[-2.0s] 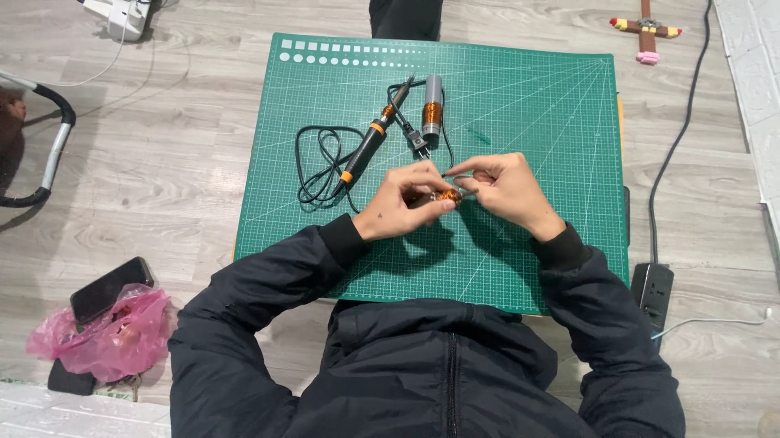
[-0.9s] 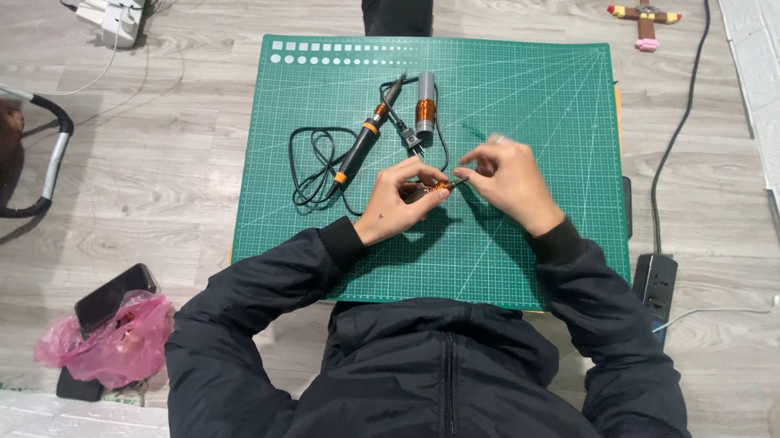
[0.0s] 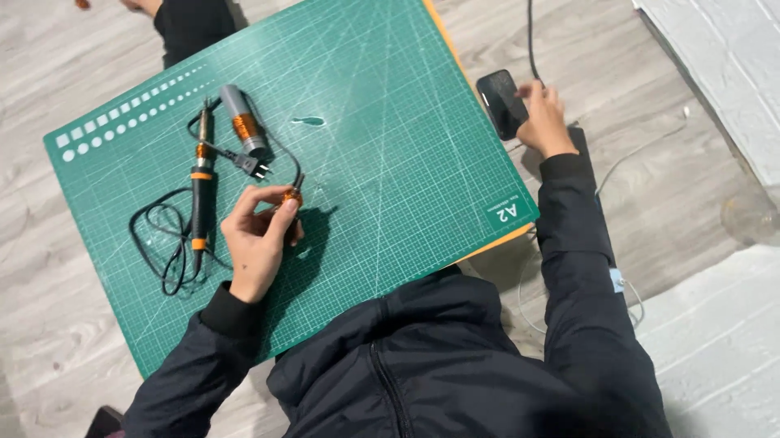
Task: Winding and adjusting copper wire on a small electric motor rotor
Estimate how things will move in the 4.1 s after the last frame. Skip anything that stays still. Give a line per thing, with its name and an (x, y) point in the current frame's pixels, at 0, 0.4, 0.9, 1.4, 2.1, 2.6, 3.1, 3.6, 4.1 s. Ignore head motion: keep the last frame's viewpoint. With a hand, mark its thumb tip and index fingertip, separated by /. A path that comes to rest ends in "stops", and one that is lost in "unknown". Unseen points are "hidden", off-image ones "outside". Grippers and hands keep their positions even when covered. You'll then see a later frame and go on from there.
brown-handled tool with copper wire coil (rotor): (288, 201) (291, 207) (263, 213) (242, 222) (277, 231) (306, 245) (305, 241) (266, 211) (269, 208)
left hand: (295, 205)/(292, 192) (295, 209)/(292, 196) (266, 213)/(262, 200) (247, 214)/(240, 204) (283, 233)/(273, 218) (322, 245)/(280, 204) (323, 243)/(295, 209) (278, 211)/(260, 194) (277, 209)/(264, 195)
right hand: (518, 120)/(522, 90) (590, 113)/(585, 59) (354, 172)/(330, 137) (289, 209)/(267, 186) (302, 227)/(300, 228) (290, 208)/(297, 208) (288, 214)/(301, 212) (284, 211)/(279, 220) (287, 204)/(278, 212)

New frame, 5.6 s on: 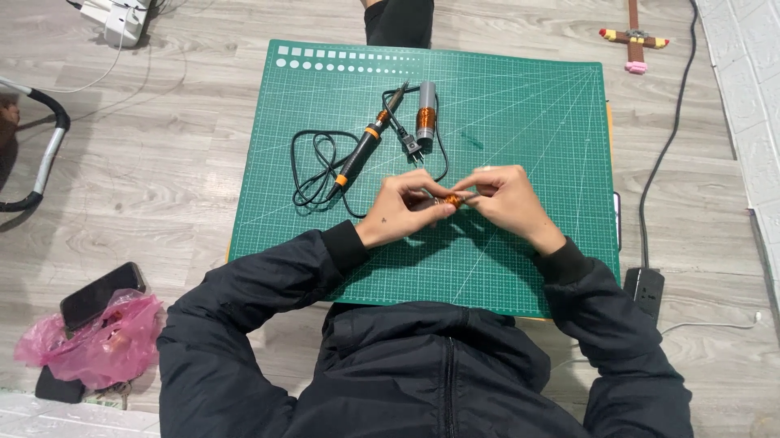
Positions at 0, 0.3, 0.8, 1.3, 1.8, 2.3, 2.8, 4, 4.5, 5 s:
brown-handled tool with copper wire coil (rotor): (446, 201) (447, 216) (440, 182) (450, 213) (448, 201) (442, 190) (452, 216) (443, 190) (451, 211) (454, 219)
left hand: (450, 206)/(450, 191) (458, 226)/(453, 183) (445, 186)/(439, 173) (453, 220)/(454, 204) (450, 206)/(448, 193) (445, 194)/(441, 181) (458, 226)/(455, 189) (443, 190)/(440, 184) (453, 214)/(452, 204) (459, 225)/(456, 193)
right hand: (456, 197)/(454, 194) (461, 185)/(465, 186) (461, 187)/(456, 190) (463, 194)/(460, 193) (459, 188)/(461, 186) (469, 194)/(457, 191) (465, 189)/(471, 191) (468, 193)/(461, 195) (463, 193)/(460, 192) (464, 188)/(467, 191)

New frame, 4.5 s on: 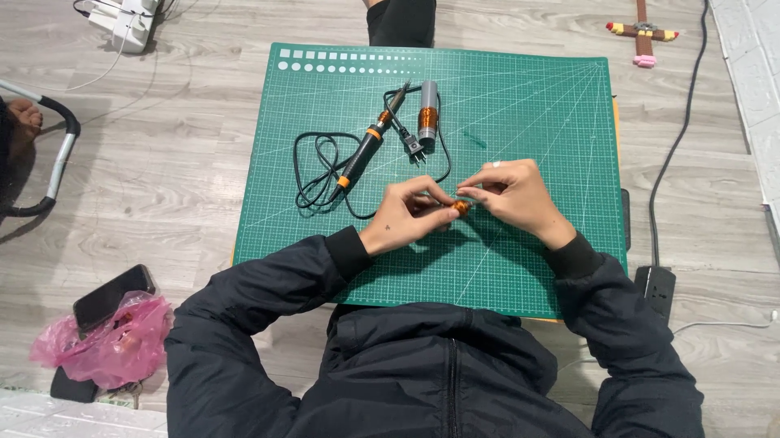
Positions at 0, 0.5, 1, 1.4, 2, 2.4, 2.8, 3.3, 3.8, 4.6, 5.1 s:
brown-handled tool with copper wire coil (rotor): (452, 209) (455, 218) (444, 188) (442, 188) (447, 200) (449, 213) (453, 219) (441, 190) (438, 186) (451, 214) (453, 219)
left hand: (454, 213)/(452, 202) (460, 223)/(457, 191) (444, 190)/(441, 182) (443, 189)/(438, 178) (447, 203)/(442, 178) (454, 222)/(451, 188) (457, 231)/(457, 198) (446, 197)/(440, 186) (443, 192)/(435, 180) (453, 220)/(451, 207) (458, 230)/(456, 196)

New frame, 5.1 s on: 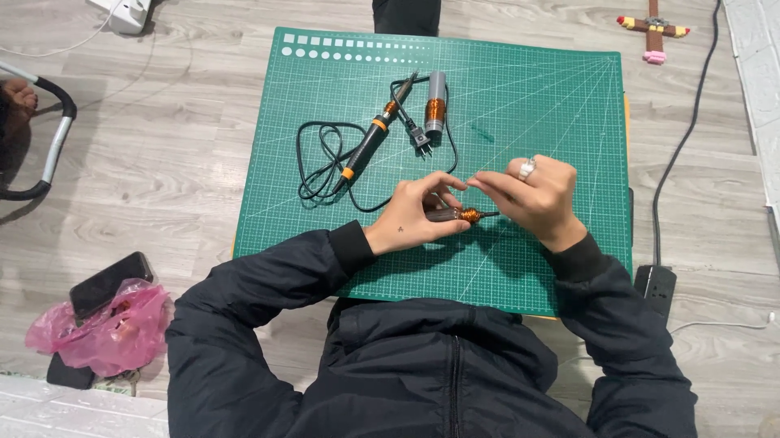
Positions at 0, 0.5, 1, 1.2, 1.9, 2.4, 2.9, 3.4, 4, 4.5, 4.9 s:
brown-handled tool with copper wire coil (rotor): (459, 214) (451, 186) (445, 178) (462, 203) (462, 223) (452, 199) (440, 181) (439, 182) (434, 172) (444, 188) (438, 190)
left hand: (464, 225)/(463, 191) (455, 193)/(450, 180) (449, 182)/(445, 173) (464, 212)/(459, 194) (467, 234)/(460, 194) (459, 214)/(455, 189) (450, 190)/(440, 168) (448, 186)/(441, 170) (438, 175)/(434, 160) (443, 185)/(445, 170) (455, 197)/(447, 173)
right hand: (477, 172)/(481, 176) (475, 177)/(478, 179) (481, 184)/(466, 193) (481, 199)/(465, 198) (475, 188)/(471, 189) (475, 179)/(472, 187) (476, 184)/(456, 185) (476, 187)/(457, 187) (478, 178)/(451, 179) (468, 197)/(456, 210) (467, 193)/(451, 190)

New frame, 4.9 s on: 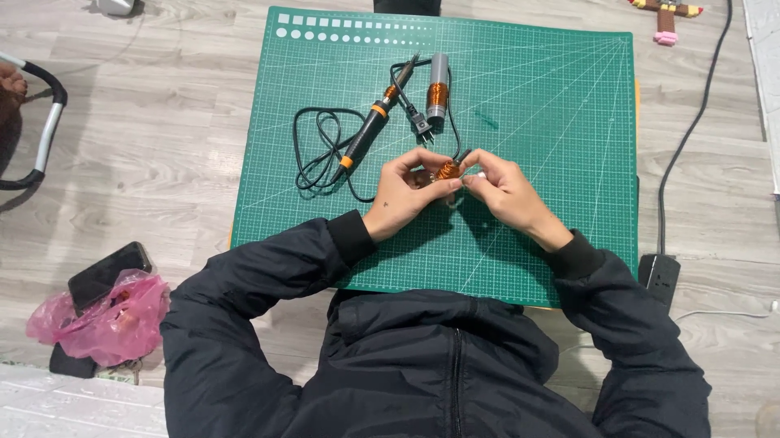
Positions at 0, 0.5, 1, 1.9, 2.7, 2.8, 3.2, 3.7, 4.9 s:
brown-handled tool with copper wire coil (rotor): (441, 176) (443, 176) (442, 169) (437, 192) (439, 193) (438, 194) (434, 202) (436, 206) (439, 186)
left hand: (459, 183)/(451, 158) (457, 179)/(455, 164) (454, 171)/(451, 153) (452, 167)/(461, 170) (445, 165)/(462, 176) (444, 165)/(460, 176) (453, 169)/(460, 179) (443, 170)/(462, 187) (460, 187)/(449, 157)
right hand: (471, 179)/(455, 176) (467, 182)/(452, 193) (466, 177)/(450, 181) (461, 200)/(457, 214) (457, 201)/(460, 211) (455, 203)/(456, 217) (454, 207)/(452, 216) (460, 208)/(452, 215) (456, 182)/(457, 178)

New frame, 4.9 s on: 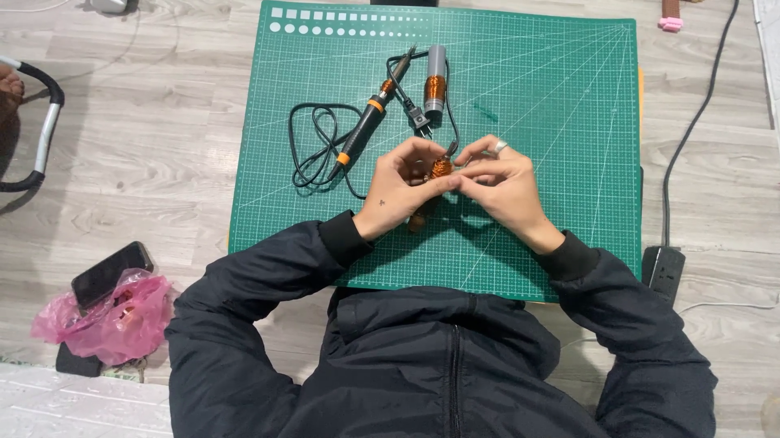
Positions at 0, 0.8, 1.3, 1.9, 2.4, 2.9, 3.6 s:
brown-handled tool with copper wire coil (rotor): (435, 181) (436, 186) (438, 174) (442, 166) (445, 168) (452, 163) (440, 149)
left hand: (456, 182)/(445, 152) (449, 168)/(444, 144) (467, 190)/(456, 152) (437, 185)/(445, 121) (430, 188)/(458, 140) (435, 180)/(459, 128) (418, 164)/(438, 127)
right hand: (453, 178)/(453, 173) (450, 177)/(453, 173) (447, 173)/(463, 157) (455, 173)/(470, 122) (722, 169)/(738, 143) (660, 244)/(670, 211) (659, 239)/(671, 208)

